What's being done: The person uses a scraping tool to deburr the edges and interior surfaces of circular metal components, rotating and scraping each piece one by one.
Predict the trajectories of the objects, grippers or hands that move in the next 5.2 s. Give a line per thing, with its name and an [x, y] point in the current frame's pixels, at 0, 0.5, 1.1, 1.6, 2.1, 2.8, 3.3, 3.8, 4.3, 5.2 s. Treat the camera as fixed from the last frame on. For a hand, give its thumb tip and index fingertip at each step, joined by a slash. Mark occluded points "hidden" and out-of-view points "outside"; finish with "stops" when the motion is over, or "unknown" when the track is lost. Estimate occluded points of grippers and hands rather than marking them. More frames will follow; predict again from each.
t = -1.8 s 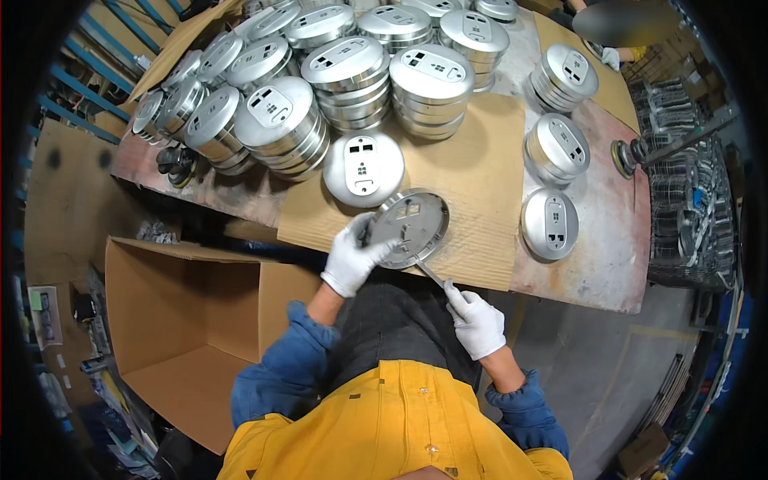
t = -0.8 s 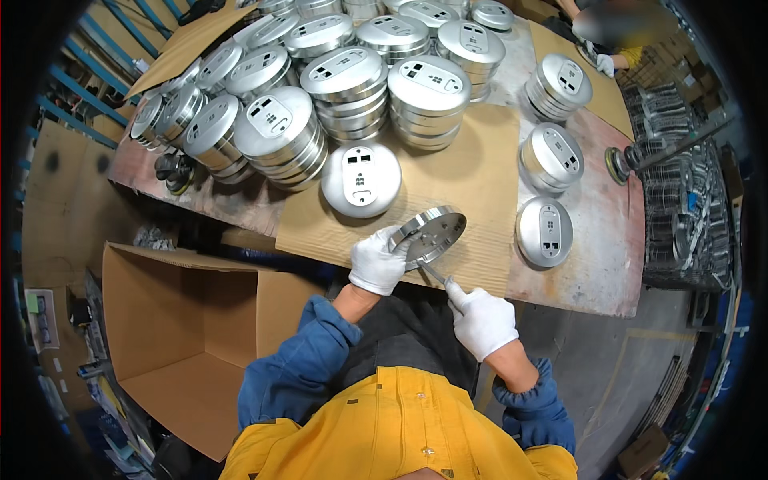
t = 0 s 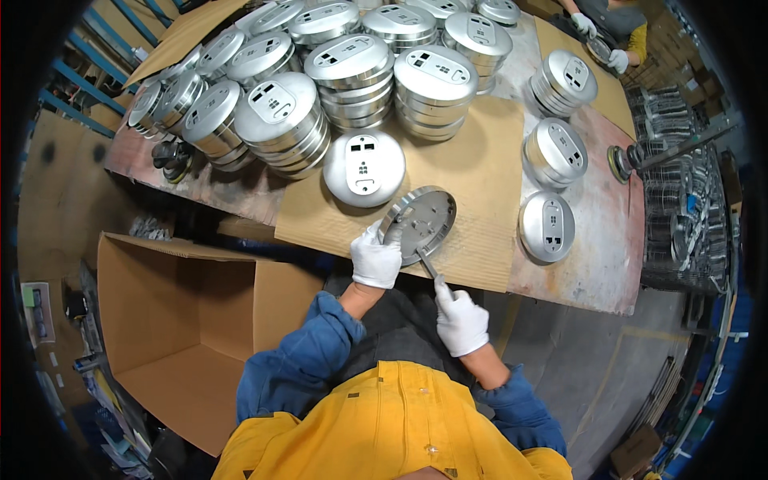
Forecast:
metal scraping tool: [432, 271] [435, 273] [429, 276] [442, 282] [459, 278] [435, 273] [454, 263] [478, 266] [555, 251] [471, 280]
round silver metal cover: [419, 226] [424, 233] [418, 232] [399, 233] [426, 223] [426, 237] [413, 226] [369, 160] [360, 159] [361, 163]
round silver metal cover: [548, 226] [548, 226] [548, 226] [548, 226] [548, 226] [548, 226] [548, 226] [548, 226] [548, 226] [465, 232]
left hand: [403, 224]/[394, 220] [408, 234]/[396, 228] [400, 229]/[393, 226] [383, 242]/[366, 215] [406, 216]/[398, 208] [407, 240]/[395, 233] [396, 228]/[386, 221] [362, 178]/[376, 160] [404, 198]/[397, 169] [441, 209]/[447, 209]
right hand: [444, 305]/[437, 277] [456, 301]/[445, 280] [448, 308]/[436, 280] [450, 308]/[449, 284] [465, 305]/[466, 282] [452, 303]/[444, 276] [460, 291]/[462, 266] [477, 290]/[484, 267] [539, 261]/[545, 265] [480, 277]/[482, 273]

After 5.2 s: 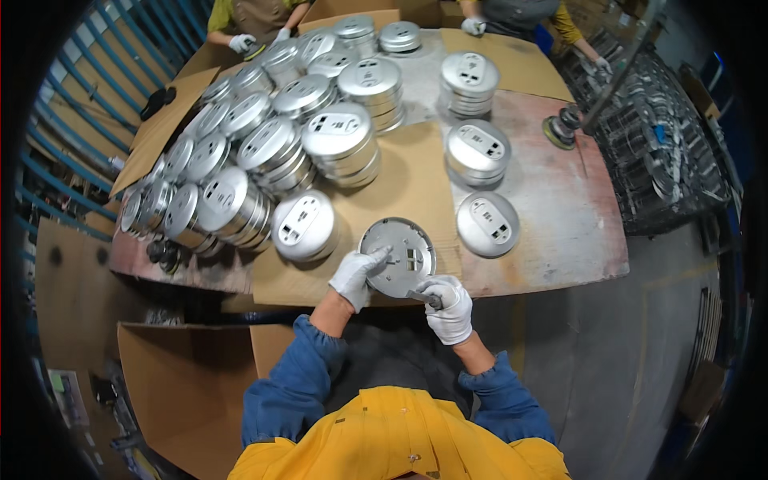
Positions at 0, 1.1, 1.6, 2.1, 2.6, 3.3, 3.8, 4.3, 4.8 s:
metal scraping tool: [425, 298] [397, 289] [399, 292] [407, 293] [400, 290] [398, 293] [396, 293] [401, 296] [395, 298]
round silver metal cover: [397, 257] [369, 258] [365, 255] [364, 261] [367, 260] [366, 263] [361, 259] [366, 263] [358, 261]
left hand: [380, 242]/[390, 241] [370, 263]/[359, 246] [369, 260]/[356, 249] [367, 266]/[356, 251] [369, 270]/[360, 251] [368, 266]/[357, 252] [364, 266]/[353, 251] [365, 268]/[354, 253] [359, 266]/[346, 252]
right hand: [435, 293]/[430, 288] [415, 305]/[414, 296] [418, 317]/[409, 294] [423, 311]/[416, 294] [417, 308]/[409, 293] [416, 309]/[407, 295] [413, 312]/[408, 301] [413, 314]/[405, 296] [415, 322]/[402, 299]

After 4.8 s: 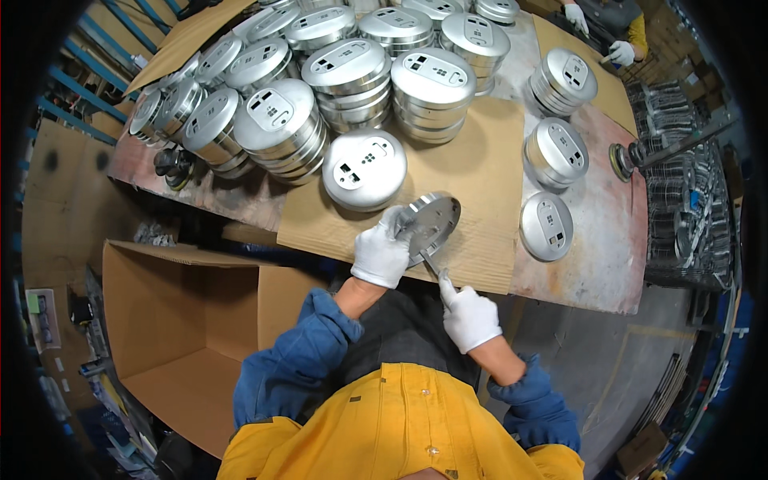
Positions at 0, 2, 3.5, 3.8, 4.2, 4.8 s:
metal scraping tool: [436, 271] [454, 263] [456, 262] [454, 268] [459, 264] [451, 264]
round silver metal cover: [427, 228] [442, 225] stops
left hand: [413, 229]/[402, 209] [420, 227]/[413, 217] [427, 232]/[419, 222] stops
right hand: [451, 302]/[443, 274] [470, 297]/[466, 270] [479, 284]/[468, 266] [471, 299]/[461, 270] [476, 288]/[468, 269] [471, 294]/[461, 267]

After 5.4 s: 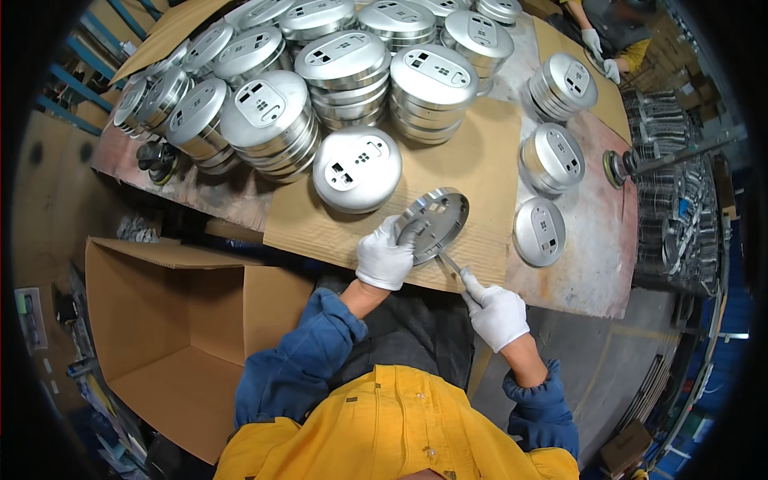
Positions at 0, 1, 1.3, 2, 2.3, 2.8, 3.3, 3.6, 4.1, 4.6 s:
metal scraping tool: [456, 269] [449, 268] [437, 290] [454, 281] [457, 273] [456, 266] [449, 270] [452, 280] [452, 270] [446, 275]
round silver metal cover: [433, 226] [424, 226] [402, 243] [433, 230] [449, 235] [454, 236] [441, 226] [445, 232] [455, 235] [443, 230]
left hand: [419, 227]/[406, 222] [409, 234]/[389, 203] [389, 226]/[377, 212] [413, 232]/[407, 218] [420, 240]/[421, 226] [426, 241]/[428, 228] [417, 228]/[414, 216] [422, 234]/[417, 220] [429, 241]/[430, 226] [419, 231]/[415, 217]
right hand: [467, 295]/[463, 270] [449, 295]/[454, 268] [445, 314]/[445, 288] [462, 308]/[462, 286] [466, 301]/[464, 279] [475, 287]/[472, 281] [456, 304]/[453, 275] [465, 310]/[458, 285] [473, 297]/[462, 273] [458, 308]/[450, 276]

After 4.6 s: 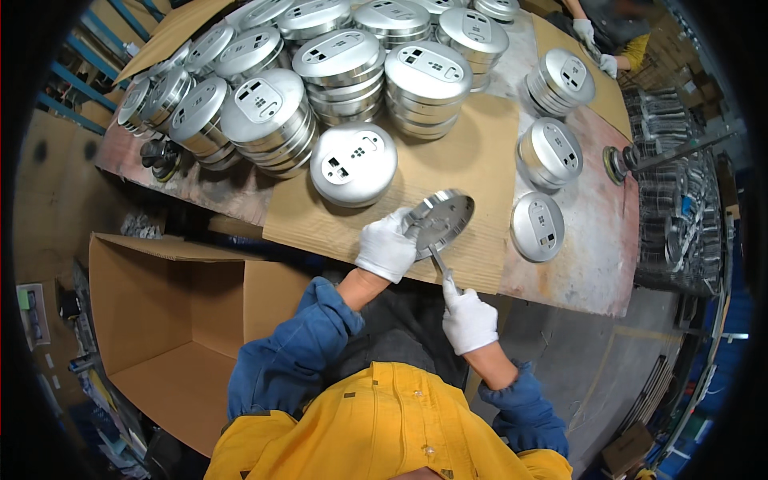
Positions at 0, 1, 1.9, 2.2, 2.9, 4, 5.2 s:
metal scraping tool: [443, 270] [510, 223] [438, 274] [434, 274] [436, 278] [448, 274] [499, 225]
round silver metal cover: [439, 224] [421, 237] [436, 243] [423, 237] [431, 241] [411, 230] [400, 207]
left hand: [415, 225]/[411, 212] [411, 227]/[401, 224] [414, 250]/[412, 236] [408, 238]/[402, 229] [418, 239]/[406, 231] [400, 221]/[392, 216] [371, 214]/[376, 198]
right hand: [455, 303]/[447, 271] [484, 248]/[509, 221] [451, 293]/[449, 281] [449, 306]/[443, 280] [454, 307]/[445, 283] [445, 297]/[453, 270] [483, 249]/[494, 228]

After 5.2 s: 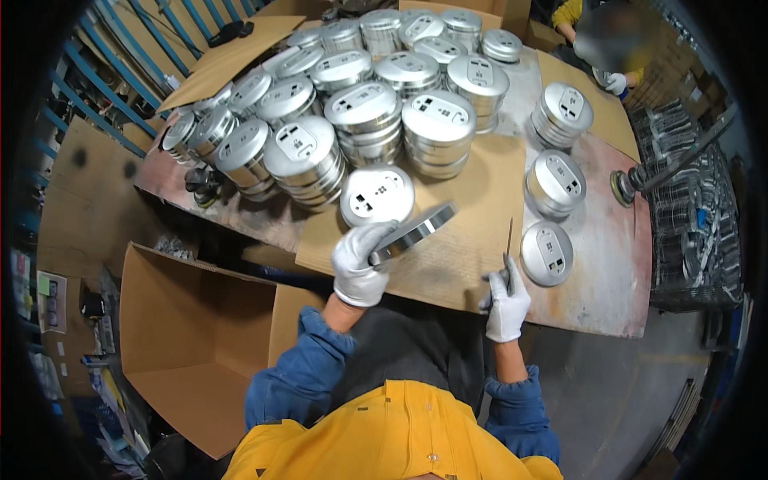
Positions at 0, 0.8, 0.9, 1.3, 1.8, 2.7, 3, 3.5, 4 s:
metal scraping tool: [508, 252] [502, 273] [500, 274] [562, 277] [577, 257] [517, 283] [484, 290] [463, 281] [455, 276]
round silver metal cover: [413, 233] [377, 195] stops
round silver metal cover: [547, 253] [547, 253] [547, 253] [547, 253] [540, 253] [444, 245] [432, 240] [447, 244] [450, 243]
left hand: [390, 240]/[394, 226] [374, 248]/[361, 185] [382, 252]/[370, 184] [402, 227]/[378, 182] [530, 249]/[514, 242] [427, 236]/[426, 232] [421, 235]/[413, 222] [437, 237]/[427, 223] [436, 242]/[429, 227]
right hand: [493, 274]/[504, 256] [490, 289]/[499, 271] [488, 289]/[498, 272] [540, 280]/[543, 283] [565, 259]/[565, 265] [502, 296]/[523, 274] [484, 312]/[490, 286] [477, 302]/[472, 288] [472, 292]/[469, 284]

